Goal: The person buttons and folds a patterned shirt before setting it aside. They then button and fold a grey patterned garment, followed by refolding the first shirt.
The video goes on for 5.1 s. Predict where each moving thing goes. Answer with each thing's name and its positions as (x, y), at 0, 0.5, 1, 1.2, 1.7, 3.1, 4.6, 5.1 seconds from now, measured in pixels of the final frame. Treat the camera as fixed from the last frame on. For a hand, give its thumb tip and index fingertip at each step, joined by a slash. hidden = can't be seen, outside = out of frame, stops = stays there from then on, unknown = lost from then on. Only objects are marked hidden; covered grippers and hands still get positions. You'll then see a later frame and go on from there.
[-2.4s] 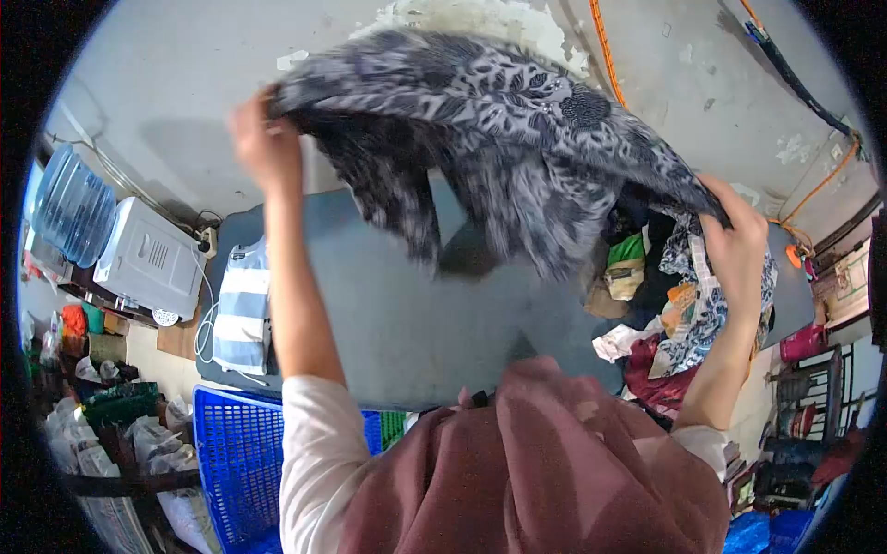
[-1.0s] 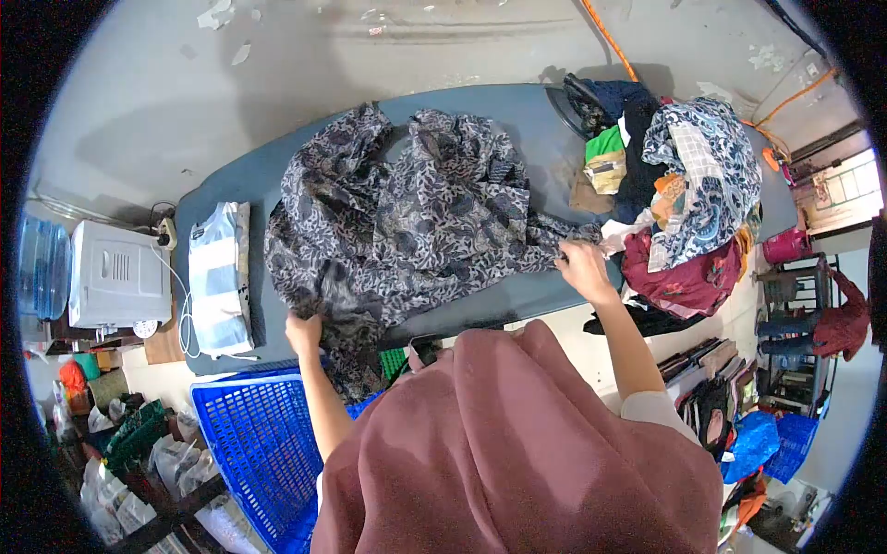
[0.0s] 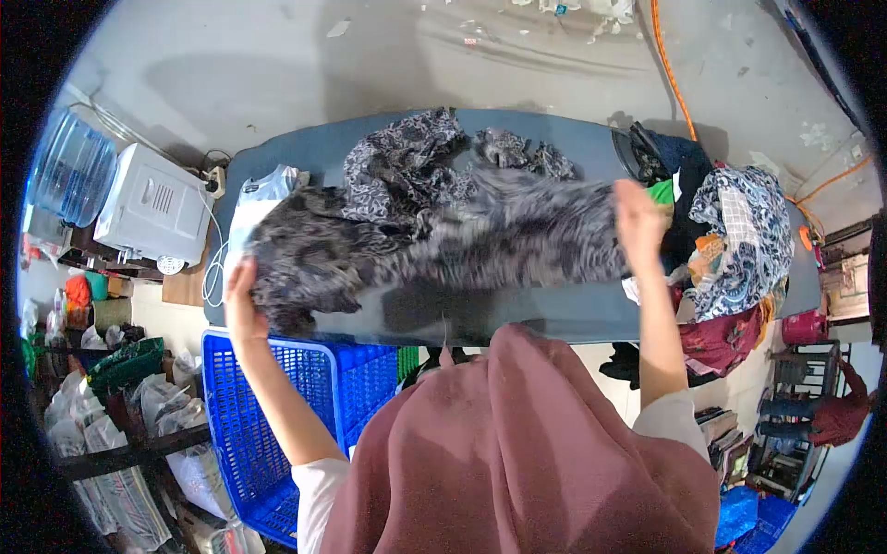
dark grey patterned shirt: (430, 233) (415, 236) (369, 57) (436, 144) (448, 216) (435, 211) (471, 184) (454, 229)
left hand: (251, 262)/(253, 251) (188, 209)/(193, 194) (129, 137)/(140, 114) (271, 298)/(267, 263) (338, 265)/(346, 265) (374, 276)/(365, 270) (377, 119)/(372, 116) (336, 218)/(336, 214)
right hand: (623, 198)/(619, 188) (747, 197)/(754, 197) (746, 133)/(751, 123) (663, 257)/(669, 252) (639, 273)/(638, 265) (403, 237)/(391, 210) (588, 164)/(589, 151) (592, 250)/(598, 227)

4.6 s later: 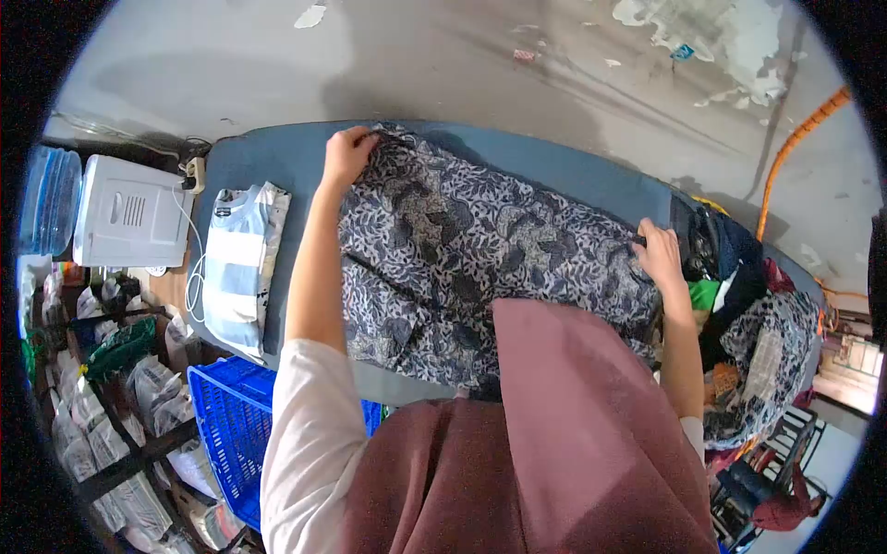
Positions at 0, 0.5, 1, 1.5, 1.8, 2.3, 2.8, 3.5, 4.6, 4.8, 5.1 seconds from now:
dark grey patterned shirt: (485, 256) (456, 322) (460, 315) (459, 323) (468, 321) (496, 339) (488, 317) (390, 311) (398, 316) (396, 305) (396, 301)
left hand: (374, 138)/(368, 131) (315, 281)/(316, 270) (319, 214)/(322, 223) (354, 271)/(364, 283) (347, 279)/(348, 281) (406, 307)/(379, 273) (503, 352)/(487, 318) (417, 366)/(443, 346) (400, 278)/(408, 261) (369, 253)/(349, 233) (249, 244)/(226, 246)
right hand: (635, 248)/(642, 234) (605, 369)/(620, 344) (567, 332)/(591, 311) (415, 354)/(392, 338) (401, 281)/(448, 251) (612, 344)/(638, 348) (627, 352)/(637, 346) (423, 260)/(439, 227) (453, 321)/(466, 286) (448, 318)/(463, 284) (450, 317)/(487, 283)

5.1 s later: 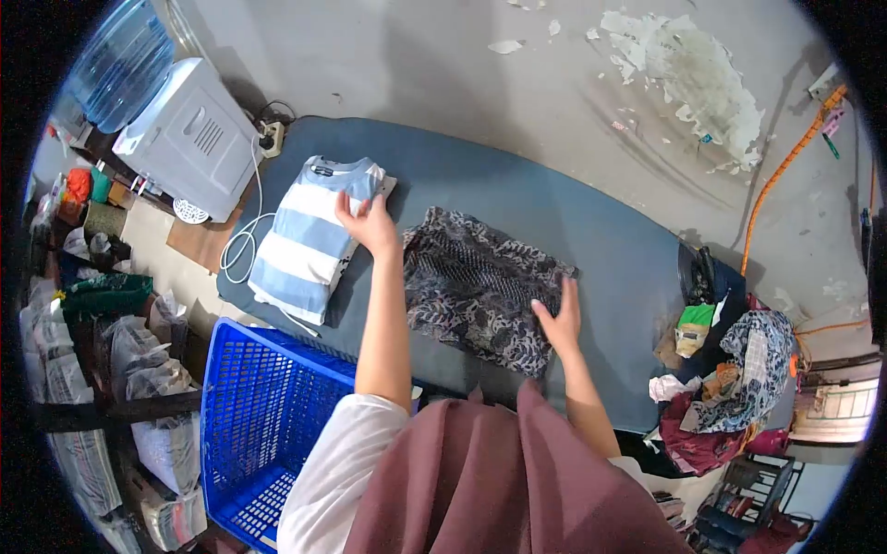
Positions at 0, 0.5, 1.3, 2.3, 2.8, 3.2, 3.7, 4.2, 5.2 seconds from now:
dark grey patterned shirt: (482, 291) (472, 291) (381, 248) (244, 208) (293, 220) (290, 213) (334, 241) stops
blue and white batik shirt: (753, 371) (753, 371) (753, 371) (753, 371) (753, 371) (753, 371) (753, 371) (760, 368) (777, 306)
left hand: (379, 196)/(346, 193) (475, 249)/(473, 243) (366, 175)/(425, 183) (216, 215)/(227, 209) (261, 222)/(226, 215) (325, 211)/(306, 187) (336, 222)/(315, 194) (404, 259)/(386, 221) (729, 249)/(781, 210)
right hand: (537, 303)/(567, 279) (531, 291)/(547, 271) (399, 228)/(415, 216) (345, 188)/(314, 199) (349, 206)/(353, 207) (312, 258)/(320, 258) (413, 286)/(413, 282) (762, 386)/(766, 388) (805, 351)/(808, 347)

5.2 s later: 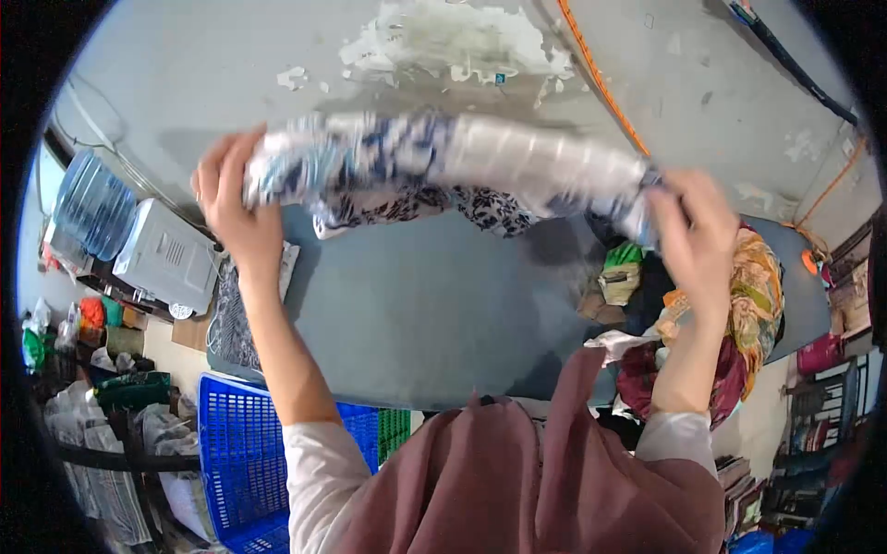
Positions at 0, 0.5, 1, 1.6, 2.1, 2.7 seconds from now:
blue and white batik shirt: (443, 166) (439, 288) (432, 281) (360, 240) (212, 316) (429, 293)
left hand: (254, 187)/(258, 130) (330, 346)/(309, 345) (302, 301)/(309, 310) (226, 247)/(202, 196) (91, 310)/(81, 301) (341, 308)/(306, 289)
right hand: (659, 192)/(662, 182) (587, 344)/(599, 347) (594, 342)/(598, 347) (607, 238)/(616, 201) (716, 280)/(733, 229) (509, 323)/(535, 296)

